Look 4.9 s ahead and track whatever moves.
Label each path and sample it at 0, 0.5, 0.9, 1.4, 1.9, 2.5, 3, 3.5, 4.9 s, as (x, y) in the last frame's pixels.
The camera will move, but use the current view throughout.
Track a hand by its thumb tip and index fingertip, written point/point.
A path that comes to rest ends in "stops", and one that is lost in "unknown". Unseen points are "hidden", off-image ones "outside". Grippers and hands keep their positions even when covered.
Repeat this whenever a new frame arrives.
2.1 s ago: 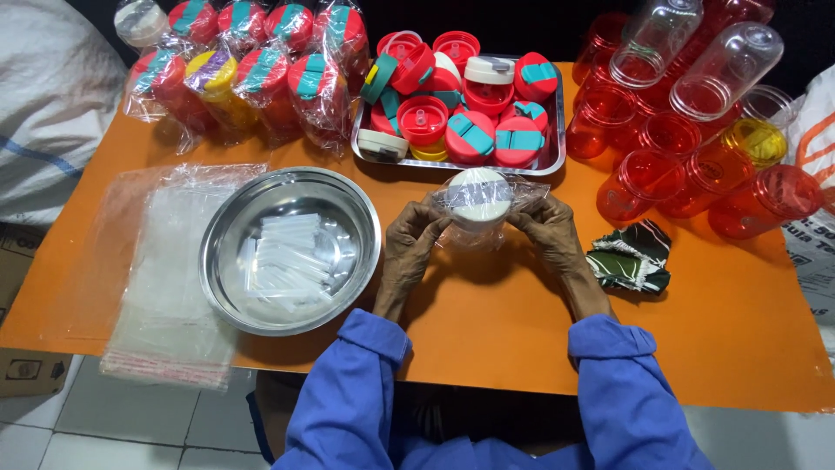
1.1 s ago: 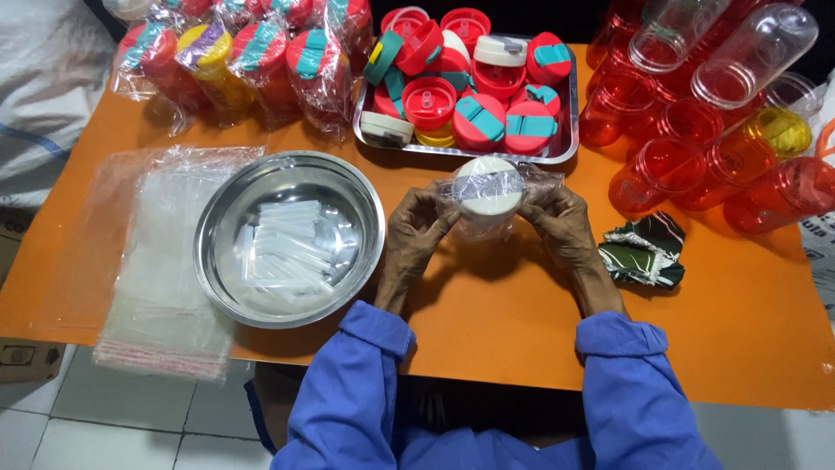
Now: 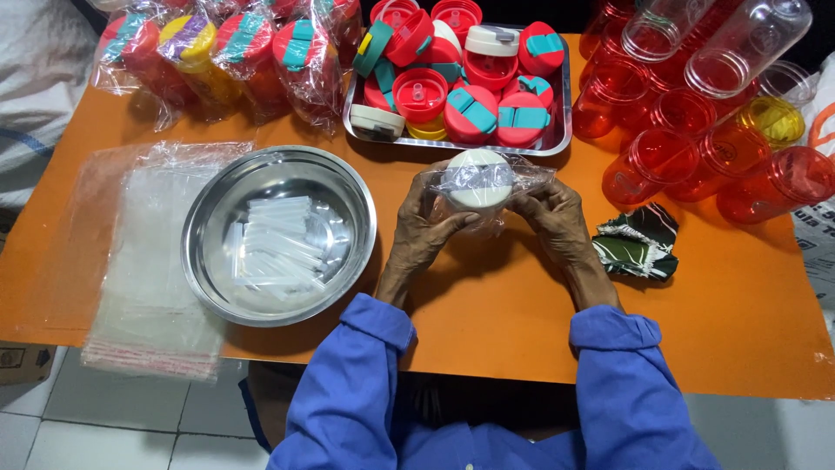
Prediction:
left hand: (475, 213)/(447, 162) (476, 217)/(449, 169) (476, 219)/(449, 169) (478, 219)/(452, 169) (475, 219)/(450, 169) (457, 233)/(402, 193) (486, 208)/(420, 180) (497, 222)/(444, 174) (507, 225)/(453, 179)
right hand: (511, 197)/(518, 189) (526, 239)/(530, 134) (504, 217)/(526, 133) (473, 240)/(480, 131) (471, 232)/(467, 151) (465, 234)/(468, 149) (477, 229)/(475, 146) (473, 232)/(484, 151) (506, 230)/(508, 186)

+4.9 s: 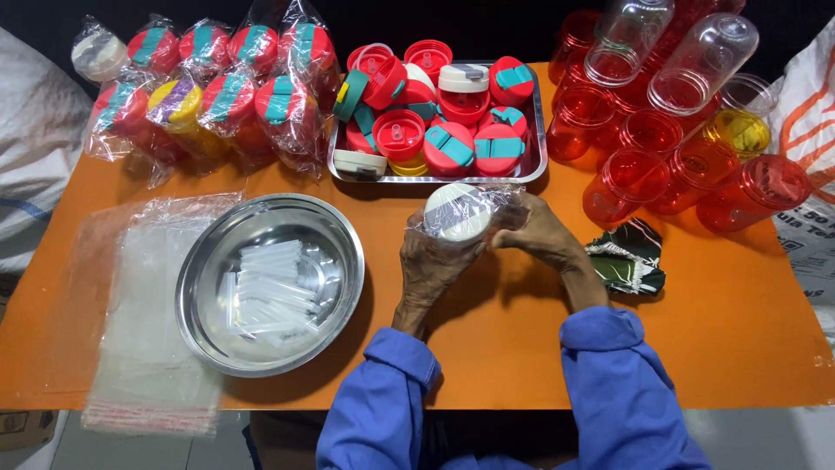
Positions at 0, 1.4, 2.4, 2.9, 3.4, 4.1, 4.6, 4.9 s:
left hand: (487, 244)/(430, 204) (478, 251)/(414, 190) (476, 242)/(433, 203) (475, 243)/(433, 201) (471, 243)/(434, 203) (476, 244)/(431, 201) (473, 248)/(429, 203) (469, 245)/(430, 201)
right hand: (486, 249)/(486, 206) (533, 224)/(518, 144) (449, 256)/(439, 181) (464, 250)/(430, 185) (467, 247)/(432, 184) (465, 248)/(429, 183) (466, 248)/(430, 182) (465, 247)/(438, 188)

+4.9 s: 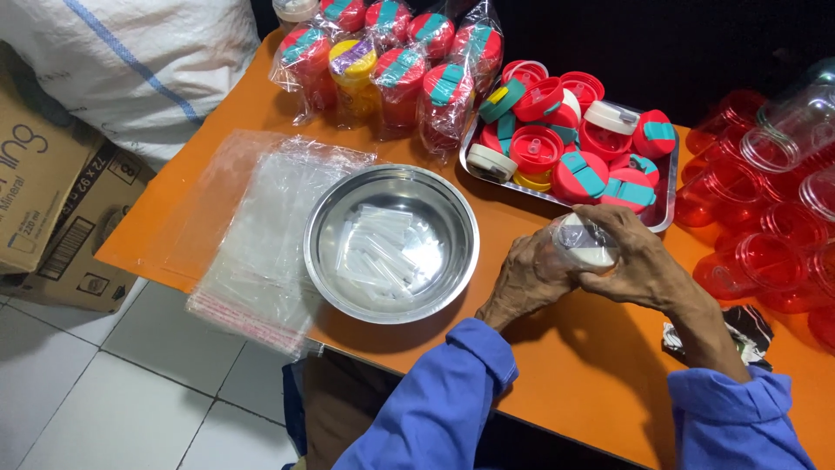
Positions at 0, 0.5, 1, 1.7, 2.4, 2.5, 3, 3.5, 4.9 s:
white-lidded clear tumbler in a plastic bag: (575, 247) (576, 203) (432, 86) (390, 97) (386, 110) (384, 109) (393, 110) (398, 120) (405, 124)
left hand: (583, 274)/(560, 220) (588, 237)/(555, 174) (444, 139)/(432, 84) (383, 127)/(391, 115) (408, 141)/(380, 128) (393, 144)/(382, 148) (397, 148)/(394, 137) (392, 147)/(394, 130) (375, 166)/(354, 132)
right hand: (582, 275)/(578, 211) (588, 237)/(565, 155) (433, 120)/(433, 44) (389, 124)/(405, 76) (395, 139)/(381, 77) (391, 138)/(389, 77) (384, 136)/(412, 86) (388, 138)/(419, 100) (455, 105)/(461, 85)

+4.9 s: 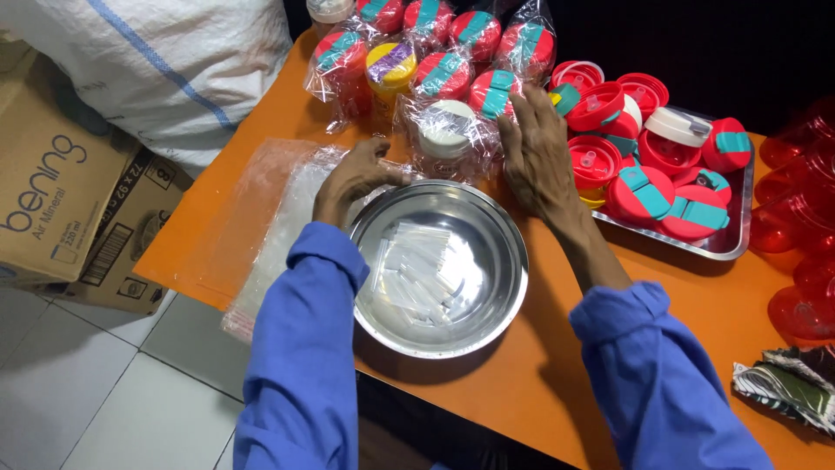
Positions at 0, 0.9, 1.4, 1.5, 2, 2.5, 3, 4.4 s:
steel bowl of straws: (434, 269) (432, 268) (451, 272) stops
left hand: (411, 181)/(389, 142) (384, 180)/(384, 166) (377, 193)/(377, 180) (377, 191)/(376, 179) (375, 166)/(375, 159) (478, 215)/(475, 216) (597, 331)/(610, 308) (670, 316)/(659, 288)
right hand: (505, 119)/(510, 95) (508, 275)/(505, 239) (534, 290)/(531, 254) (533, 279)/(536, 252) (579, 269)/(550, 274) (557, 270)/(547, 282) (580, 277)/(569, 272) (658, 294)/(648, 282)

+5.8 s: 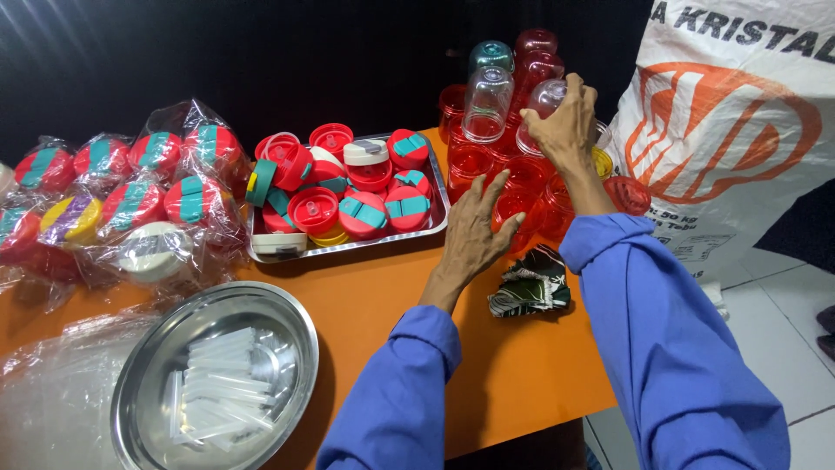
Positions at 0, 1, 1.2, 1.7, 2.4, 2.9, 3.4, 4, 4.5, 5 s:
clear plastic tumbler: (545, 112) (381, 281) (368, 303) (355, 306) (366, 298) (375, 300) (379, 298) (382, 303) (405, 312) (381, 312)
green and white patterned cloth: (531, 285) (531, 285) (531, 285) (531, 285) (531, 285) (530, 280) (508, 285) (433, 287) (412, 315) (385, 313)
left hand: (521, 216)/(506, 171) (423, 288)/(342, 252) (397, 303)/(329, 278) (393, 314)/(313, 286) (398, 317)/(348, 289) (406, 320)/(357, 294) (406, 322)/(360, 291) (405, 324)/(361, 286) (405, 344)/(385, 282) (348, 302)/(360, 279)
right hand: (525, 111)/(567, 77) (418, 244)/(383, 247) (401, 280)/(387, 331) (391, 289)/(387, 308) (410, 291)/(414, 279) (482, 307)/(518, 286) (504, 327)/(489, 302) (438, 298)/(432, 286) (398, 348)/(392, 330) (389, 348)/(370, 345)

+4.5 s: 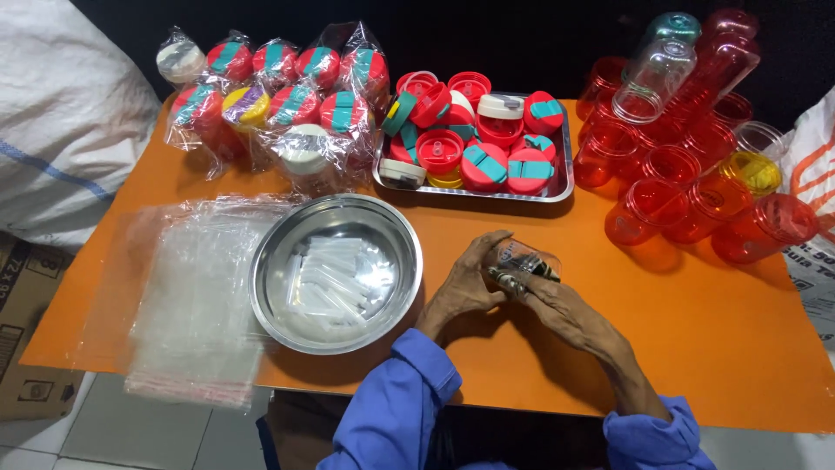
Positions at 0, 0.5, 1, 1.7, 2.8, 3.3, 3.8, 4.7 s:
clear plastic tumbler: (518, 265) (499, 256) (494, 255) (489, 256) (492, 259) (483, 261) stops
green and white patterned cloth: (519, 272) (495, 262) (491, 262) (486, 255) (486, 259) (479, 264) stops
left hand: (513, 292)/(513, 230) (480, 236)/(489, 221) (490, 236)/(480, 221) (495, 239)/(483, 221) (483, 228)/(486, 221) (465, 226)/(477, 220) (471, 224)/(479, 220) (480, 232)/(479, 224)
right hand: (514, 291)/(507, 275) (501, 289)/(485, 281) (484, 256)/(475, 274) (455, 306)/(462, 265) (454, 312)/(464, 246) (476, 295)/(472, 248) (466, 300)/(466, 240) (460, 295)/(468, 240)

